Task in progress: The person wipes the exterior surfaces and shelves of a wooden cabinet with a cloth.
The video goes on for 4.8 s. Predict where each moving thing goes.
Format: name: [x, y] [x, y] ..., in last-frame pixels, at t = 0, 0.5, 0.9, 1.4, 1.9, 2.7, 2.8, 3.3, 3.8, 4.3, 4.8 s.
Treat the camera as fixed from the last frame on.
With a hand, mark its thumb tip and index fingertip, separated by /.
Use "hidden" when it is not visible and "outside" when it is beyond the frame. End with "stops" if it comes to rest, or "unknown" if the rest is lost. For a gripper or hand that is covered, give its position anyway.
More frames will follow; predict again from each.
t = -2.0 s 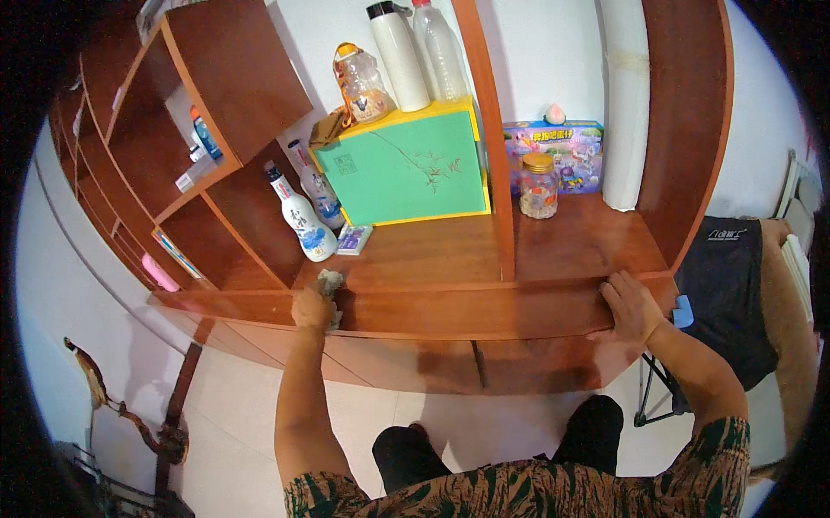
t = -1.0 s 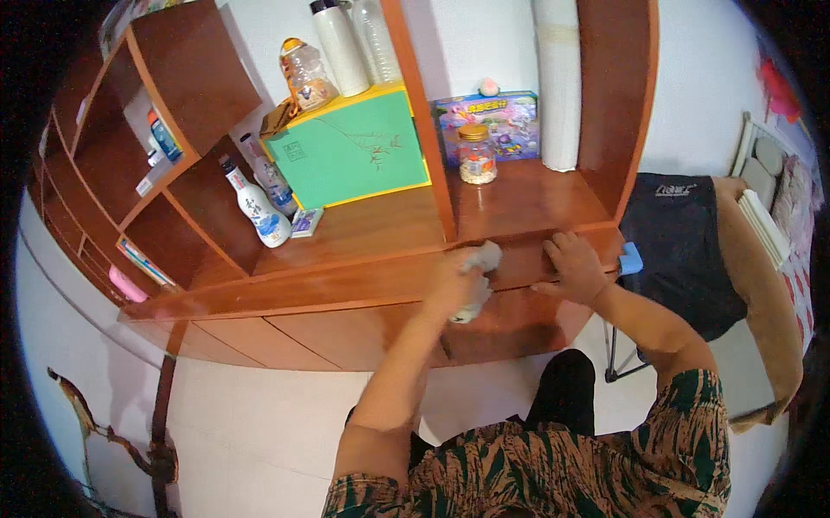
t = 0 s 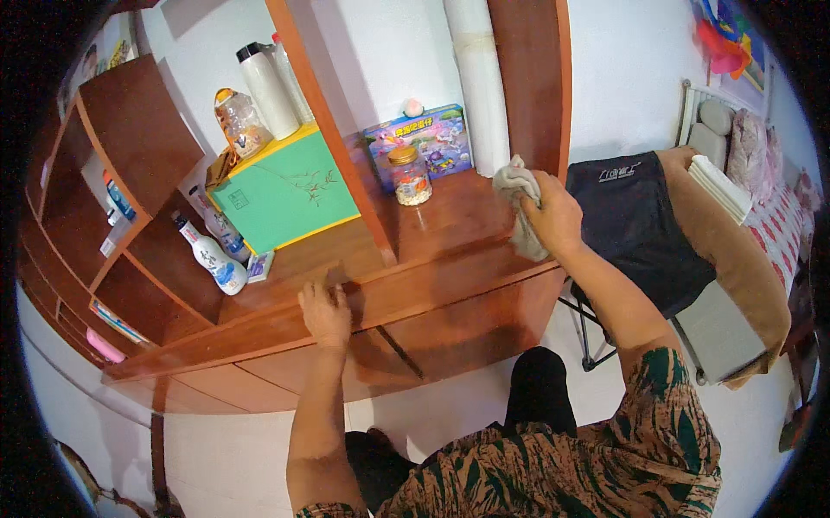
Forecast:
grey cleaning cloth: [520, 202] [495, 204] [504, 185] [521, 209] [464, 194] [452, 190] [452, 196] [433, 223] [403, 218] [402, 228] [479, 215]
right hand: [516, 203]/[524, 182] [509, 219]/[506, 204] [513, 198]/[519, 193] [531, 229]/[535, 225] [475, 206]/[479, 203] [466, 201]/[454, 193] [468, 208]/[454, 197] [448, 236]/[438, 227] [415, 227]/[412, 223] [417, 246]/[415, 240] [499, 229]/[493, 216]

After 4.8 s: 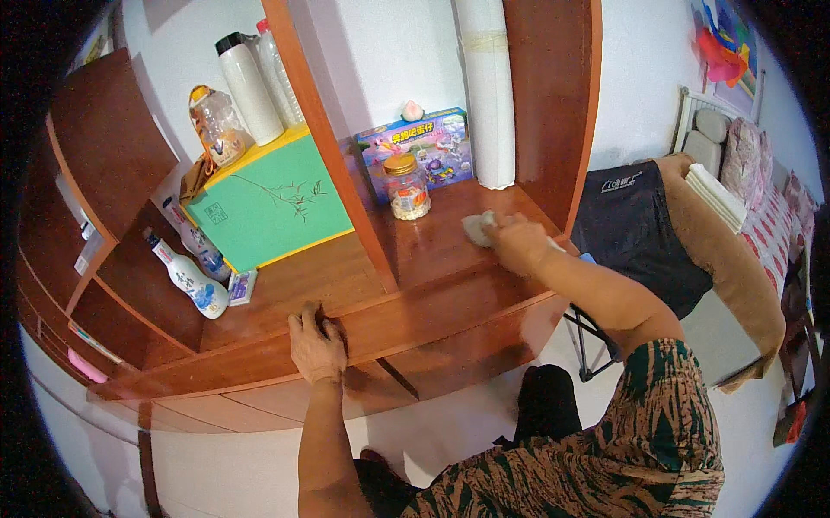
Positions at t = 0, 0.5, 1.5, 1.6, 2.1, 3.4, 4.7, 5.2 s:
grey cleaning cloth: [480, 229] [476, 230] [435, 232] [416, 247] [399, 211] [403, 247] [403, 277] [378, 218]
right hand: [502, 246]/[494, 231] [494, 241]/[488, 231] [449, 245]/[441, 235] [434, 262]/[424, 250] [397, 234]/[396, 222] [421, 265]/[415, 253] [421, 292]/[415, 286] [378, 225]/[376, 217]

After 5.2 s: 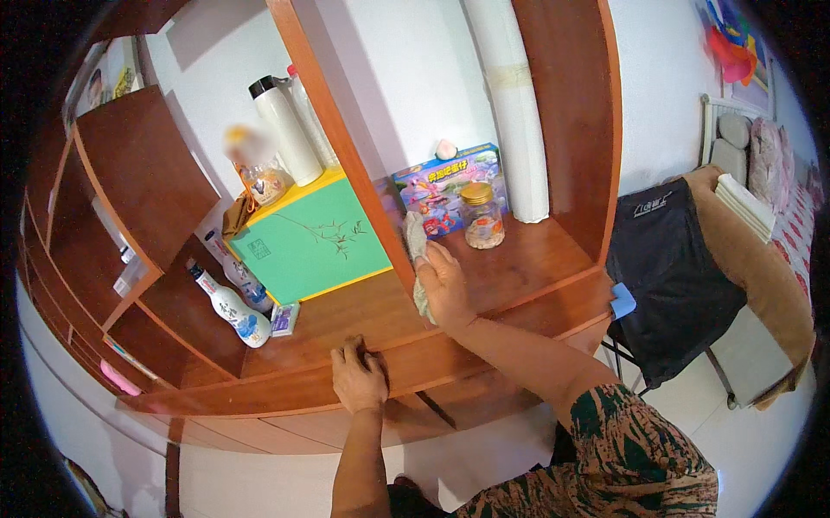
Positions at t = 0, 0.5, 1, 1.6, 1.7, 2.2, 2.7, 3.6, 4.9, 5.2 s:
grey cleaning cloth: [418, 256] [417, 266] [417, 243] [374, 156] [383, 163] [417, 255] [373, 140] [452, 299] [471, 337] [552, 299]
right hand: [418, 264]/[416, 256] [417, 267]/[421, 263] [414, 239]/[416, 237] [382, 171]/[382, 159] [387, 178]/[388, 167] [414, 252]/[417, 248] [379, 148]/[378, 136] [438, 280]/[438, 288] [493, 359]/[487, 336] [573, 312]/[567, 293]

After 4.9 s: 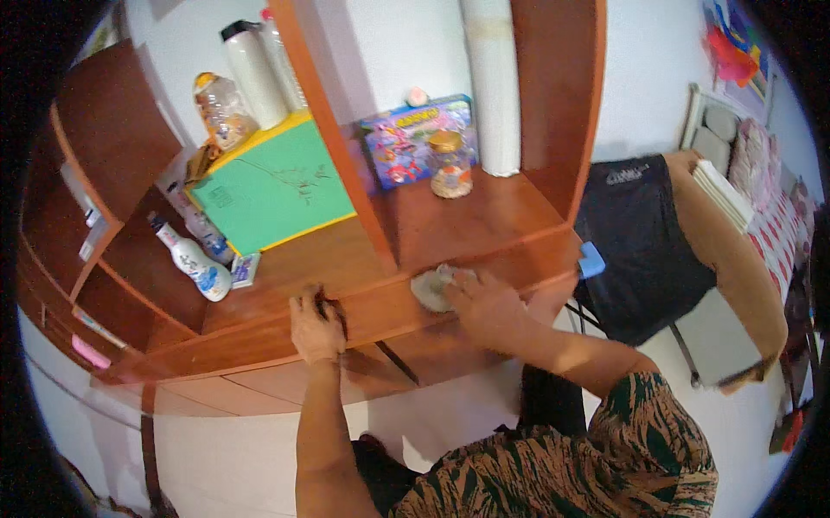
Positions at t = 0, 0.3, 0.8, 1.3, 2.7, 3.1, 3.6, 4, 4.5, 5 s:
grey cleaning cloth: [432, 287] [517, 254] [451, 283] [541, 252] [543, 235] [492, 267] [398, 309] [501, 254] [496, 274] [511, 283]
left hand: [323, 305]/[315, 289] [321, 306]/[313, 290] [320, 306]/[313, 288] [324, 306]/[315, 286] [321, 306]/[314, 289] [324, 305]/[316, 287] [321, 305]/[313, 287] [317, 305]/[308, 288] [412, 435]/[408, 426] [430, 443]/[426, 434]
right hand: [454, 312]/[449, 287] [538, 268]/[533, 249] [467, 308]/[464, 287] [562, 274]/[557, 249] [556, 248]/[558, 242] [503, 296]/[506, 280] [417, 331]/[416, 306] [518, 277]/[518, 257] [509, 299]/[503, 276] [533, 297]/[530, 271]

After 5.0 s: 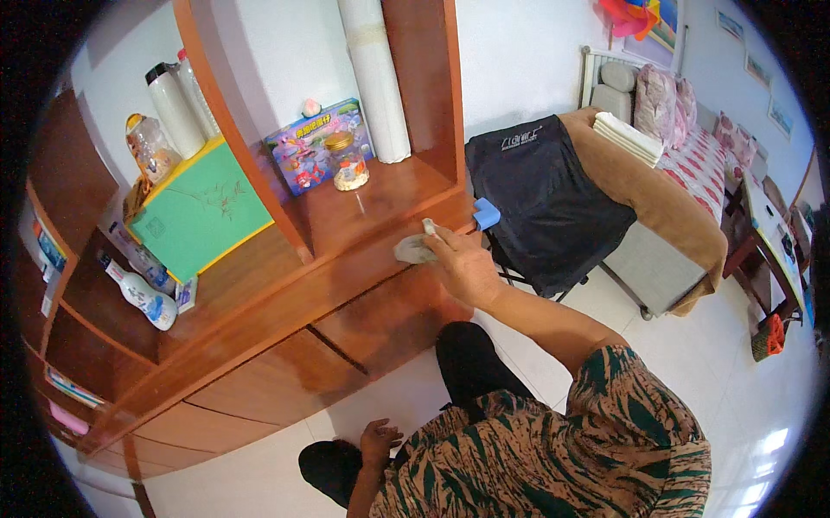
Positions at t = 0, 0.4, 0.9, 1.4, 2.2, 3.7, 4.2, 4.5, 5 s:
grey cleaning cloth: [416, 247] [439, 198] [419, 229] [377, 248] [425, 220] [415, 218] [247, 326] [237, 328] [345, 257]
left hand: [393, 427]/[387, 420] [389, 434]/[388, 433] [408, 431]/[405, 431] [412, 426]/[411, 422] [407, 432]/[405, 431] [393, 454]/[390, 447] [403, 442]/[403, 437] [383, 448]/[387, 443] [389, 442]/[390, 433]
right hand: [441, 256]/[431, 232] [455, 209]/[454, 202] [435, 248]/[437, 245] [391, 270]/[390, 262] [433, 238]/[433, 230] [426, 233]/[427, 227] [266, 338]/[266, 332] [264, 333]/[264, 328] [364, 270]/[361, 255]

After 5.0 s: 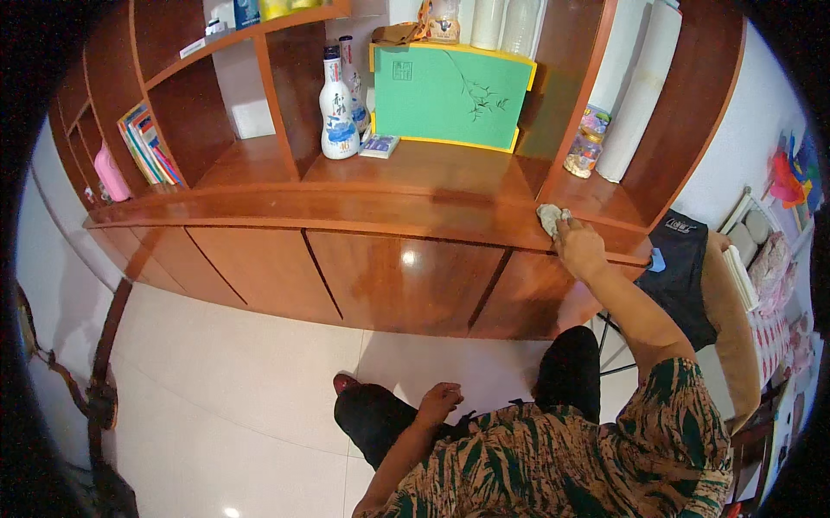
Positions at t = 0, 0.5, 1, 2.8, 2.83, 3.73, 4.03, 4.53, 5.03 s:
grey cleaning cloth: [551, 219] [427, 213] [268, 209] [496, 160] [493, 162] [413, 148] [410, 167] [319, 180] [310, 204]
left hand: [457, 394]/[458, 388] [464, 346]/[460, 343] [452, 342]/[447, 336] [448, 337]/[442, 334] stops
right hand: [561, 239]/[563, 226] [446, 232]/[439, 215] [285, 221]/[281, 213] [504, 174]/[505, 170] [502, 177]/[503, 171] [424, 155]/[424, 151] [424, 177]/[416, 171] [328, 190]/[329, 187] [326, 222]/[309, 211]

